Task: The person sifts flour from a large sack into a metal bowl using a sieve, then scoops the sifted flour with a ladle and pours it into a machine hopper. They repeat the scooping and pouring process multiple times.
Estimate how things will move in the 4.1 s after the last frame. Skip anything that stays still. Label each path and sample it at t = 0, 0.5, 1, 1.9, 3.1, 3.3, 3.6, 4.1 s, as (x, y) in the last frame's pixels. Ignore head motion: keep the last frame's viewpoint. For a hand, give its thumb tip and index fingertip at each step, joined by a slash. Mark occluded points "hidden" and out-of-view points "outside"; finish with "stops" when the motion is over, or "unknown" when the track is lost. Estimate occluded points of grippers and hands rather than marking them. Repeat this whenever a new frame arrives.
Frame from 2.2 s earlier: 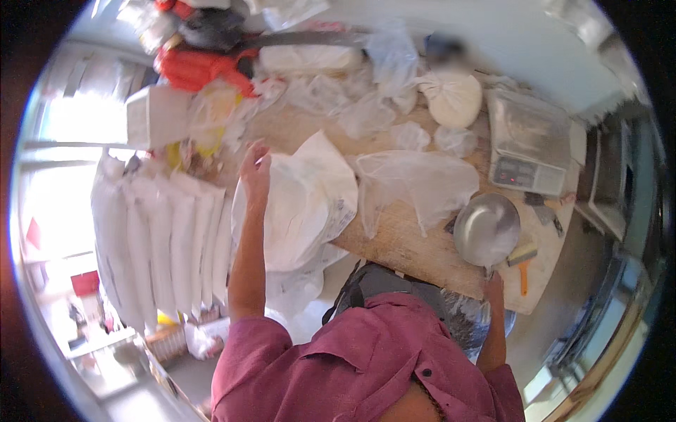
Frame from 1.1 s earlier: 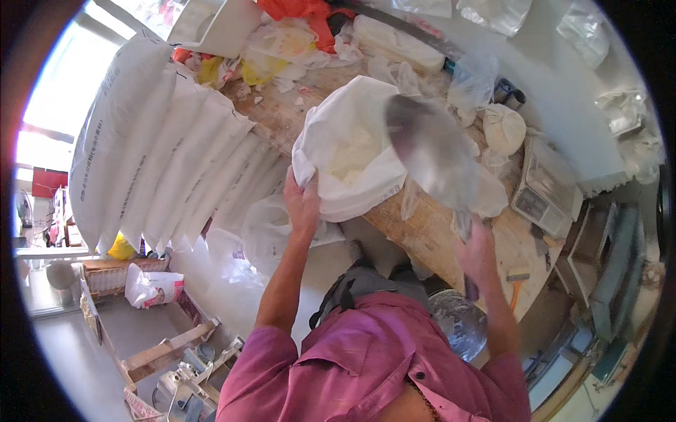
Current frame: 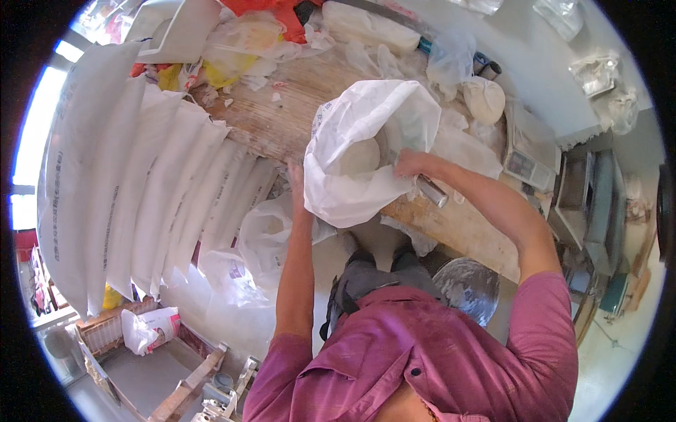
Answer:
large steel ladle: (370, 150) (344, 164) (357, 146) (411, 175) outside outside outside outside
open white flour sack: (367, 151) (346, 157) (355, 148) (356, 158) hidden hidden hidden hidden
left hand: (300, 165)/(307, 154) (308, 164)/(312, 152) (307, 165)/(307, 151) (288, 272)/(277, 268) outside outside outside outside/(507, 421)
right hand: (397, 173)/(399, 167) (375, 197)/(375, 197) (382, 198)/(386, 202) (451, 233)/(453, 234) outside outside outside outside

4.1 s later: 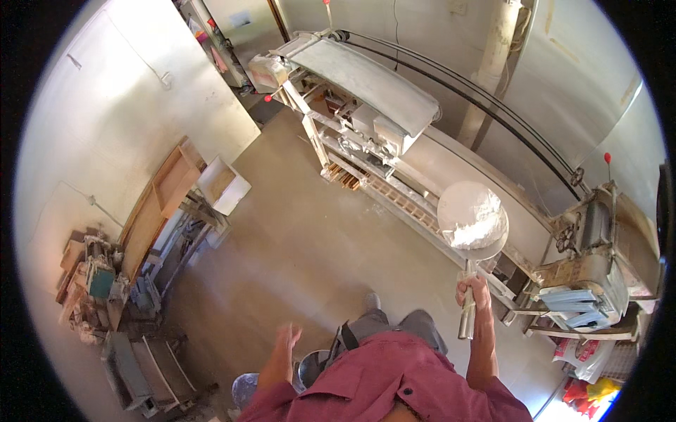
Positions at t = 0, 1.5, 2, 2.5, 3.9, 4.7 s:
large steel ladle: (472, 220) (455, 108) (446, 107) (436, 106) (439, 109) (427, 95)
flat white hopper lid: (397, 129) (397, 129) (388, 113) (385, 112) stops
left hand: (291, 321)/(295, 324) (393, 109)/(390, 103) (376, 94)/(379, 91) (373, 91)/(375, 88) (369, 87)/(371, 84) (367, 87)/(371, 85)
right hand: (465, 281)/(465, 284) (426, 141)/(426, 144) (411, 137)/(410, 143) (402, 139)/(408, 145) (402, 142)/(412, 146) (400, 137)/(411, 137)

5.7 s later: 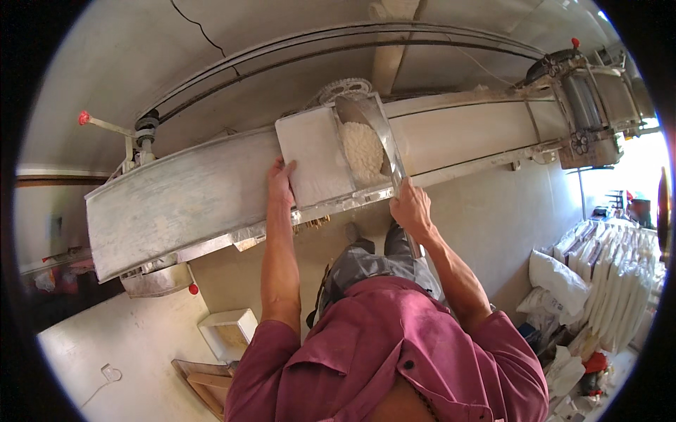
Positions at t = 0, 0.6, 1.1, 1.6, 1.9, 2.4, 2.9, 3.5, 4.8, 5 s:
large steel ladle: (374, 132) (382, 104) (383, 149) (448, 130) (451, 132) (449, 136) (445, 128) (447, 125) (507, 220) (509, 221)
flat white hopper lid: (315, 156) (314, 157) (314, 158) (340, 153) (335, 153) (352, 144) (333, 154) (365, 146) hidden hidden
left hand: (296, 162)/(292, 155) (292, 164)/(290, 156) (290, 164)/(289, 156) (317, 157)/(315, 147) (312, 159)/(306, 150) (381, 198)/(374, 159) (311, 159)/(287, 157) (273, 224)/(282, 235) (284, 178)/(280, 180) (284, 183)/(283, 180)
right hand: (400, 197)/(407, 187) (396, 175)/(400, 180) (401, 220)/(403, 223) (446, 209)/(444, 205) (450, 210)/(448, 207) (457, 208)/(454, 207) (458, 198)/(457, 198) (452, 195)/(451, 197) (493, 266)/(493, 268) (490, 267)/(489, 268)

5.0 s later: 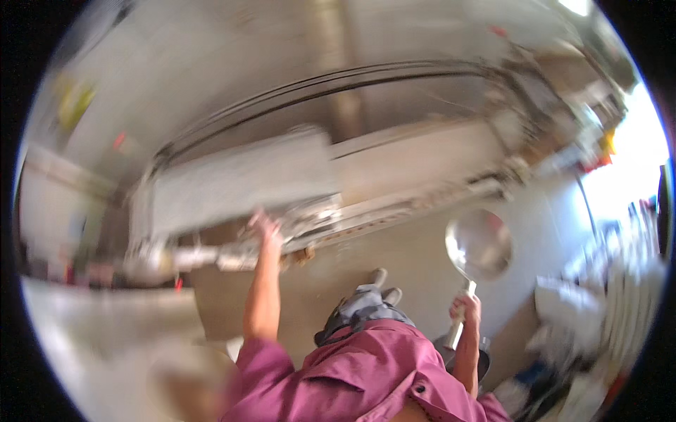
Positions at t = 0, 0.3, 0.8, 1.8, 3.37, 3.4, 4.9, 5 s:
large steel ladle: (478, 245) (503, 267) (545, 327) (592, 380) (586, 355) (586, 354) (590, 368) (588, 371)
open white flour sack: hidden (601, 385) (601, 385) (601, 385) (616, 375) (616, 375) (603, 368) (603, 367)
left hand: (257, 210)/(261, 211) (369, 226)/(369, 231) (478, 221)/(474, 226) (604, 318)/(607, 313) (612, 359)/(610, 356) (612, 359)/(610, 356) (606, 359)/(607, 356) (606, 358)/(607, 355)
right hand: (461, 297)/(461, 299) (466, 304)/(464, 306) (513, 341)/(511, 342) (583, 380)/(583, 377) (581, 357)/(578, 356) (580, 356)/(577, 356) (583, 362)/(582, 362) (582, 365)/(580, 365)

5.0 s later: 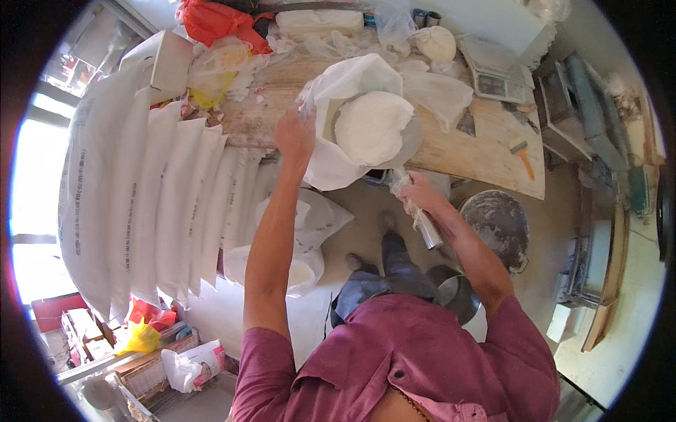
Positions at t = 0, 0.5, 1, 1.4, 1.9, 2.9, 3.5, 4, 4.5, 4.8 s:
large steel ladle: (377, 130) (377, 171) (270, 350) outside outside outside outside outside outside outside
open white flour sack: (348, 120) (321, 171) stops
left hand: (311, 110)/(300, 106) (298, 295)/(294, 291) (335, 384)/(331, 381) (329, 411)/(325, 408) (252, 420)/(252, 417) outside/(228, 419) outside/(295, 415) (339, 410)/(340, 405) stops
right hand: (398, 191)/(398, 189) (431, 237)/(422, 223) (331, 354)/(325, 347) outside/(271, 419) outside outside outside outside outside outside

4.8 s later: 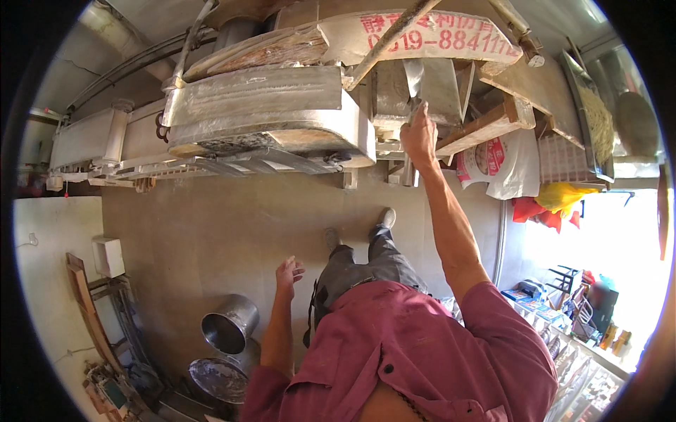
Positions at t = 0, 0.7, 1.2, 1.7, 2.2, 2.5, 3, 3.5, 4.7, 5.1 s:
large steel ladle: (410, 79) (404, 79) (399, 82) (429, 77) (437, 76) (434, 77) (448, 123) (422, 306) outside outside
left hand: (292, 261)/(294, 257) (295, 256)/(298, 257) (301, 258)/(301, 251) (400, 197)/(406, 167) (395, 140)/(389, 107) (397, 139)/(368, 116) (405, 160)/(399, 158) (374, 244)/(371, 244) outside outside
right hand: (410, 124)/(427, 103) (401, 119)/(411, 113) (405, 123)/(415, 112) (442, 125)/(445, 114) (457, 117)/(454, 115) (459, 120)/(451, 115) (468, 193)/(457, 183) (377, 341)/(377, 338) outside outside

